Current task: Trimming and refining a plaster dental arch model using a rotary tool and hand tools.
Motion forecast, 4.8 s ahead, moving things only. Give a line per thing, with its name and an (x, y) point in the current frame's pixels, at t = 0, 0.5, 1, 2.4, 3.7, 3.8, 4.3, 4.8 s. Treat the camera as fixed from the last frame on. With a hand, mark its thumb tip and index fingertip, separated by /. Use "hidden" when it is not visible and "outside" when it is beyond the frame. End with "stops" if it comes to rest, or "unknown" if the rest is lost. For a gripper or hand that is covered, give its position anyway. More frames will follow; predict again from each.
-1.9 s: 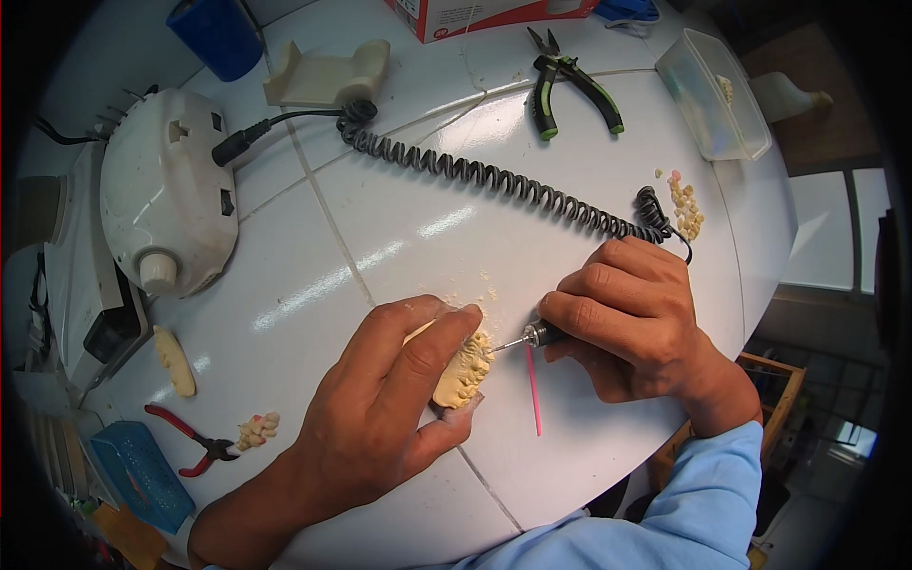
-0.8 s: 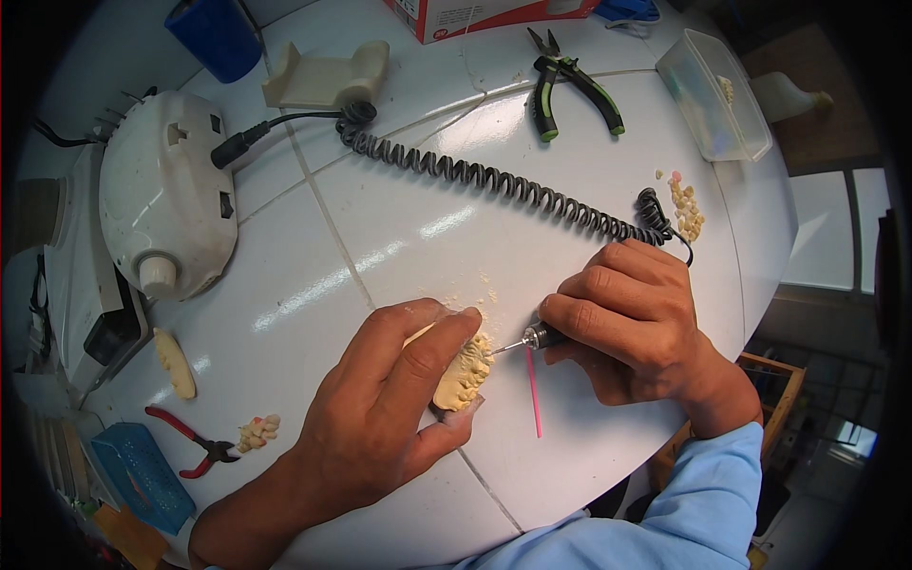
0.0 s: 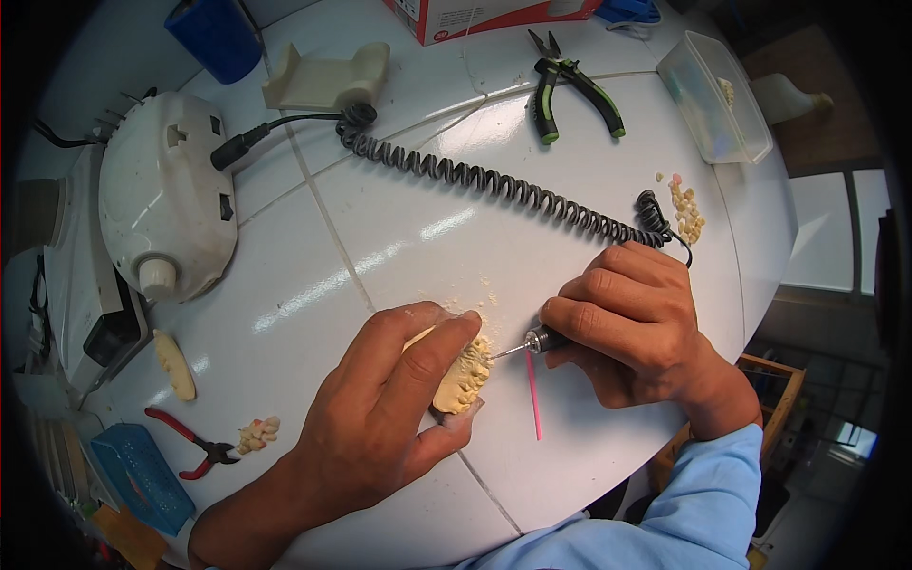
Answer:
yellow plaster dental arch model: (462, 379) (465, 379) hidden (460, 379) (440, 306) (421, 320) (425, 319) (428, 323)
black rotary handpiece with coiled cord: (548, 337) (549, 338) (548, 339) (547, 339) (521, 226) (520, 223) (533, 207) (551, 343)

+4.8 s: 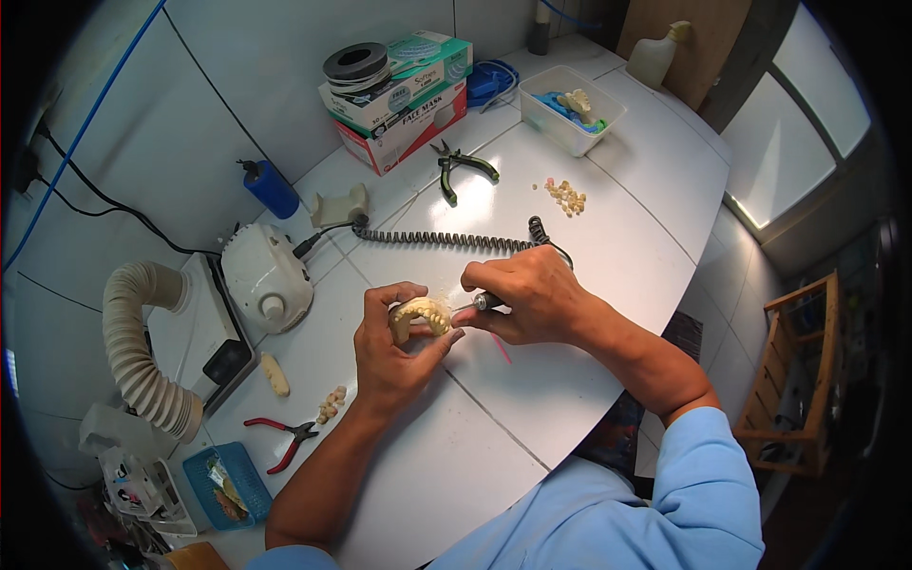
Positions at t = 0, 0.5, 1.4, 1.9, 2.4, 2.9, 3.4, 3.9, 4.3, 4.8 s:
yellow plaster dental arch model: (422, 313) (425, 321) (429, 334) (434, 335) (436, 320) (431, 326) (436, 325) (439, 323) (435, 310) (436, 310)
black rotary handpiece with coiled cord: (489, 299) (486, 301) (489, 306) (488, 307) (481, 293) (479, 302) (484, 295) (484, 289) (478, 261) (482, 274)
left hand: (454, 332)/(410, 295) (454, 333)/(411, 299) (465, 357)/(431, 310) (473, 361)/(421, 308) (448, 342)/(439, 293) (463, 350)/(428, 302) (468, 346)/(440, 297) (475, 346)/(436, 299) (475, 334)/(428, 281) (475, 336)/(429, 286)
right hand: (453, 327)/(485, 292) (461, 334)/(490, 294) (460, 340)/(492, 298) (462, 345)/(487, 298) (469, 311)/(481, 291) (459, 330)/(482, 297) (456, 331)/(493, 292) (459, 326)/(494, 284) (457, 311)/(483, 261) (459, 320)/(484, 268)

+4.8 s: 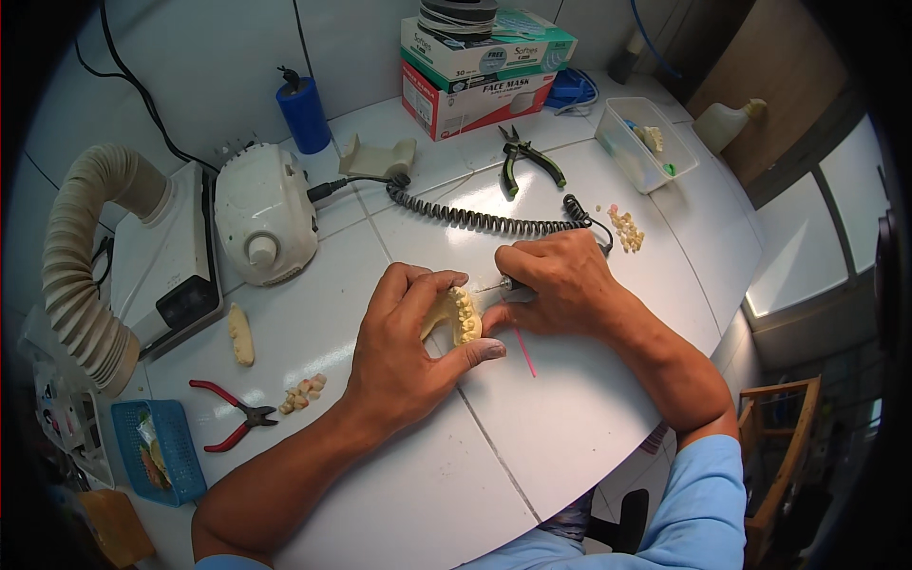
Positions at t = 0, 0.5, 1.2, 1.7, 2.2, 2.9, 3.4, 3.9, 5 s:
yellow plaster dental arch model: (459, 313) (453, 325) stops
black rotary handpiece with coiled cord: (519, 286) (499, 296) (496, 298) (492, 298) stops

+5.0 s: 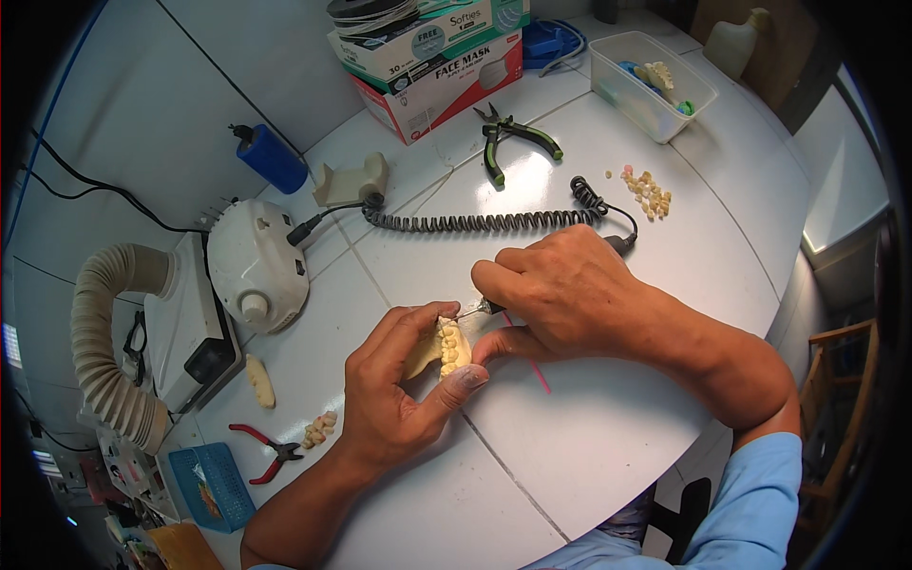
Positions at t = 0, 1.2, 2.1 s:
black rotary handpiece with coiled cord: (493, 305) (499, 300) (507, 344)
left hand: (489, 374)/(452, 308) (494, 390)/(443, 320) (479, 368)/(457, 332)
right hand: (480, 356)/(512, 293) (513, 307)/(496, 283) (488, 365)/(507, 332)

